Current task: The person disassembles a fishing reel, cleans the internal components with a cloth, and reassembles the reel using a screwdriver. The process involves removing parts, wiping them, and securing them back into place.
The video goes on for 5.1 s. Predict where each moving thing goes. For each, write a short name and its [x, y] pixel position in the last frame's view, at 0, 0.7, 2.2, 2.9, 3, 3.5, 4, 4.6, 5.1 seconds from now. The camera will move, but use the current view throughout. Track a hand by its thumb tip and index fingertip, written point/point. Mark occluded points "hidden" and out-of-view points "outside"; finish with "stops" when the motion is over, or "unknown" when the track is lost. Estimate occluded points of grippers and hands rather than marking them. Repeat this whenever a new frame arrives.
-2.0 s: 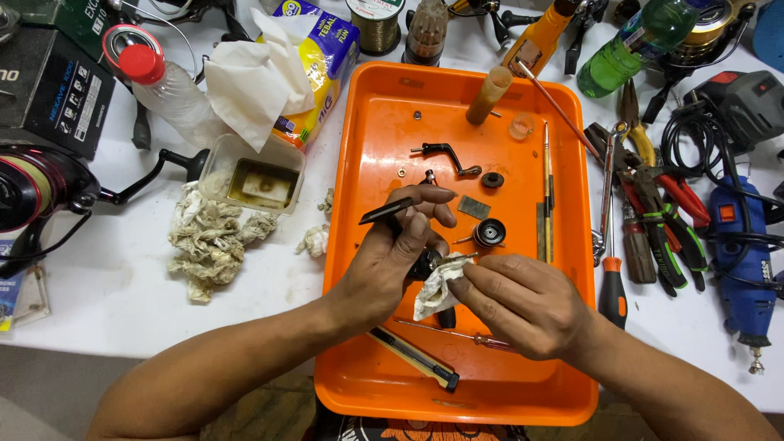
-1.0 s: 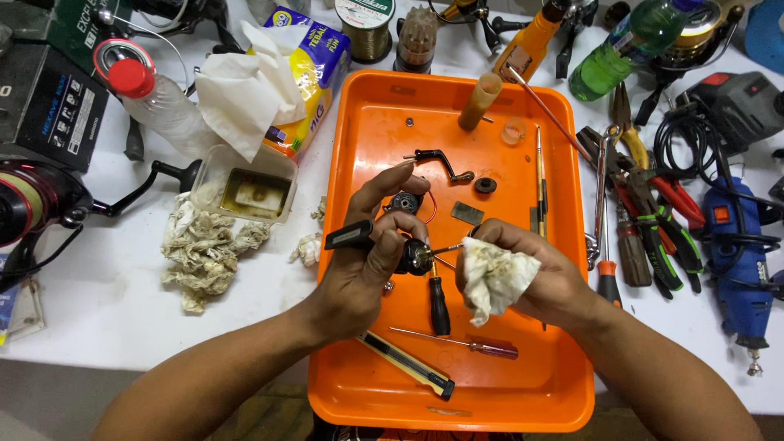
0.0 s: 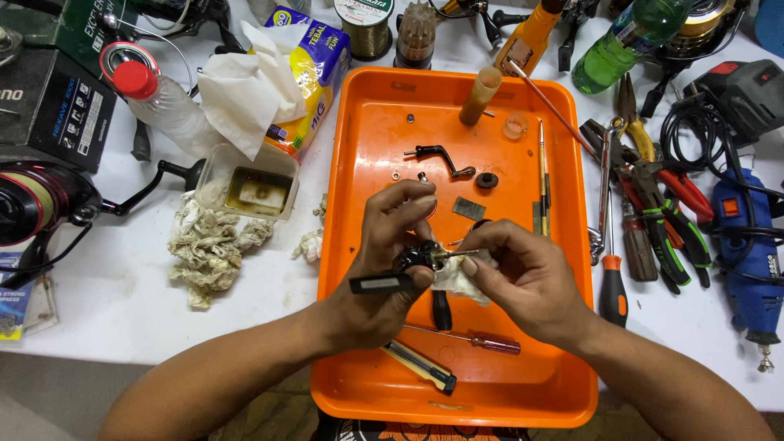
black fishing reel body: [416, 258] [425, 305] [396, 272] [416, 258] [414, 255] [404, 243] [402, 244] [426, 257] [410, 224]
stained white wiping tissue: [463, 278] [458, 282] [468, 254] [442, 246] [443, 243] [445, 247] [449, 239] [446, 239] [472, 229]
left hand: [423, 272]/[430, 211] [446, 281]/[459, 249] [393, 252]/[420, 188] [415, 233]/[439, 178] [414, 230]/[433, 172] [402, 211]/[423, 164] [401, 217]/[424, 168] [437, 220]/[460, 204] [388, 186]/[422, 168]
right hand: [467, 264]/[462, 253] [458, 266]/[457, 256] [476, 263]/[482, 250] [455, 272]/[439, 255] [454, 270]/[441, 253] [464, 262]/[453, 242] [465, 244]/[453, 229] [465, 253]/[446, 239] [481, 228]/[464, 218]

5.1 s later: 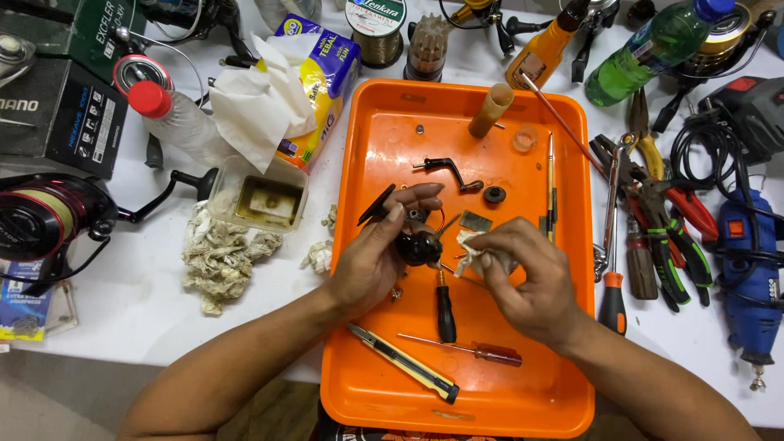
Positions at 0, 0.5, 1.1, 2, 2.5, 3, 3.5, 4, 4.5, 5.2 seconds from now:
black fishing reel body: [416, 246] [394, 231] [373, 222] [395, 265] [423, 291] [440, 296] [440, 288] stops
stained white wiping tissue: [478, 254] [488, 294] hidden hidden [480, 337] [490, 343] [497, 351] [498, 367] stops
left hand: [396, 210]/[430, 189] [369, 192]/[412, 167] [350, 171]/[393, 170] [399, 223]/[429, 208] [423, 249]/[455, 225] [437, 262]/[465, 254] [430, 253]/[458, 259] [426, 254]/[455, 260] [432, 268]/[453, 264] [431, 267]/[469, 236]
right hand: [487, 254]/[470, 242] [485, 249]/[494, 290] [439, 323]/[457, 321] [445, 304]/[434, 279] [430, 329]/[442, 278] [443, 322]/[450, 281] [451, 316]/[455, 295] [534, 245]/[518, 277] [470, 289]/[473, 268] [462, 296]/[465, 276]

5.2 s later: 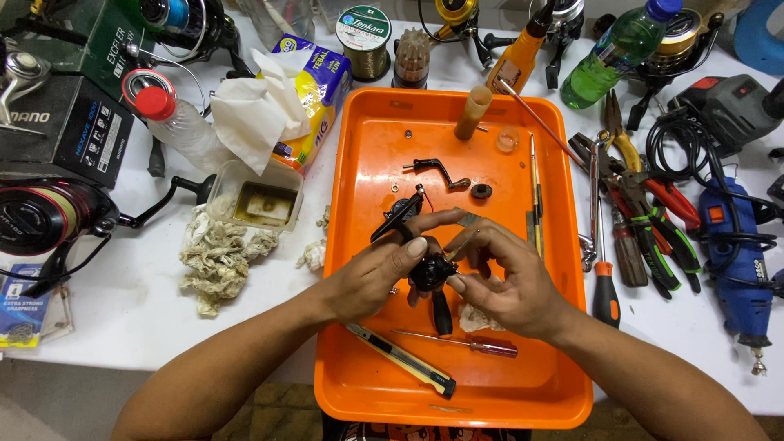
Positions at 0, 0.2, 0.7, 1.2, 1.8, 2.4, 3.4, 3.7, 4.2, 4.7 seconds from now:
black fishing reel body: [428, 268] [429, 268] [425, 252] [429, 252] [389, 210] [396, 241] [392, 235] [388, 252] [394, 235] [398, 244]
stained white wiping tissue: [478, 317] [478, 317] [478, 317] [478, 317] [478, 300] [417, 254] [530, 358] stops
black-handled screwdriver with gold collar: [441, 311] [441, 311] [441, 311] [441, 311] [441, 311] [441, 311] [441, 311] [431, 299] [479, 227] [474, 235]
left hand: [420, 244]/[456, 218] [424, 240]/[458, 212] [438, 254]/[451, 218] [445, 270]/[451, 223] [374, 183]/[401, 191] [431, 237]/[442, 215] [393, 191]/[414, 200] [380, 184]/[402, 237] [417, 261]/[418, 219] [421, 260]/[421, 205]
right hand: [452, 274]/[454, 258] [451, 275]/[448, 243] [493, 239]/[479, 239] [479, 259]/[475, 261] [490, 314]/[484, 278] [435, 239]/[437, 237] [469, 313]/[496, 293] [438, 312]/[469, 318] [524, 230]/[508, 223] [506, 239]/[502, 232]

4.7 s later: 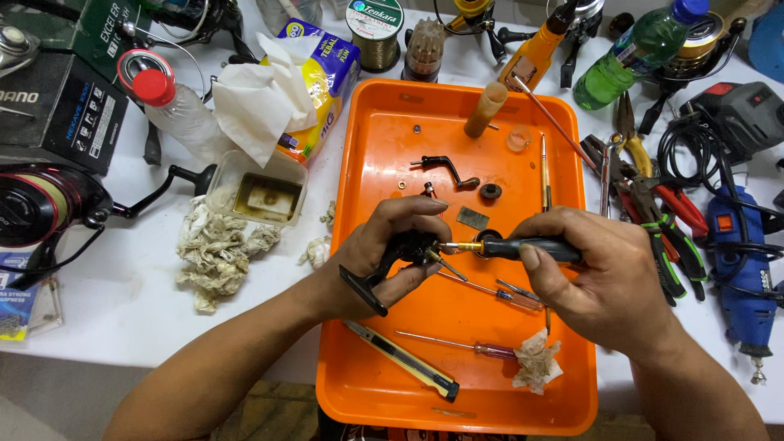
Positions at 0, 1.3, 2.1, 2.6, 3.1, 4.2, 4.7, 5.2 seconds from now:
black-handled screwdriver with gold collar: [508, 249] [487, 260] [491, 254] [499, 244] [497, 241] [500, 254] [500, 253] [490, 259]
left hand: [435, 264]/[439, 208] [411, 253]/[425, 244] [427, 258]/[431, 213] [430, 259]/[431, 209] [433, 260]/[434, 209] [437, 256]/[437, 219] [438, 261]/[440, 223] [435, 261]/[428, 216]
right hand: [526, 246]/[520, 238] [491, 272]/[484, 242] [510, 257]/[496, 227] [510, 241]/[497, 208] [505, 242]/[496, 209] [503, 252]/[501, 239] [502, 246]/[506, 244] [497, 268]/[484, 256]

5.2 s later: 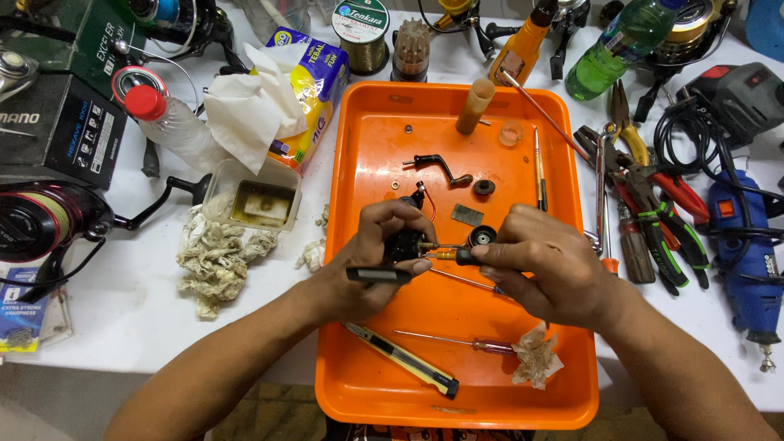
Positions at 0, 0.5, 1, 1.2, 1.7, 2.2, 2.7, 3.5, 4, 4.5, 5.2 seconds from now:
black-handled screwdriver with gold collar: [473, 255] [482, 248] [474, 248] [488, 250] [487, 253] [487, 256] [489, 264] [488, 260] [486, 255] [487, 257] [485, 261]
right hand: [483, 264]/[469, 253] [505, 241]/[481, 222] [495, 261]/[468, 249] [500, 281]/[478, 220] [502, 266]/[489, 220] [494, 273]/[491, 225] [496, 273]/[487, 228] [502, 266]/[490, 230] [500, 262]/[495, 222] [504, 262]/[493, 224] [509, 265]/[497, 231]

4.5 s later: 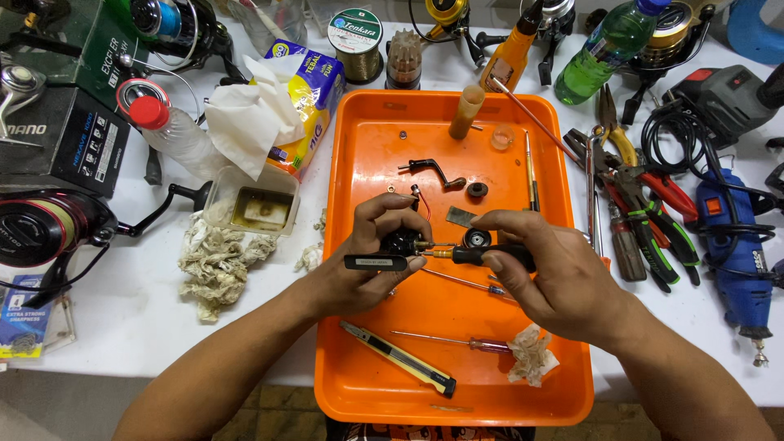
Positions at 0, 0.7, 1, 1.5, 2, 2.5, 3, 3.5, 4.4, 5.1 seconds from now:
black-handled screwdriver with gold collar: [478, 255] [476, 259] [479, 269] [504, 251] [489, 256] stops
right hand: [494, 259]/[482, 223] [499, 262]/[487, 230] [490, 283]/[470, 256] [509, 266]/[502, 244] [495, 271]/[484, 249] [493, 269]/[488, 235] [491, 264]/[486, 224] [498, 268]/[491, 222] [489, 262]/[486, 220] [515, 256]/[490, 207]

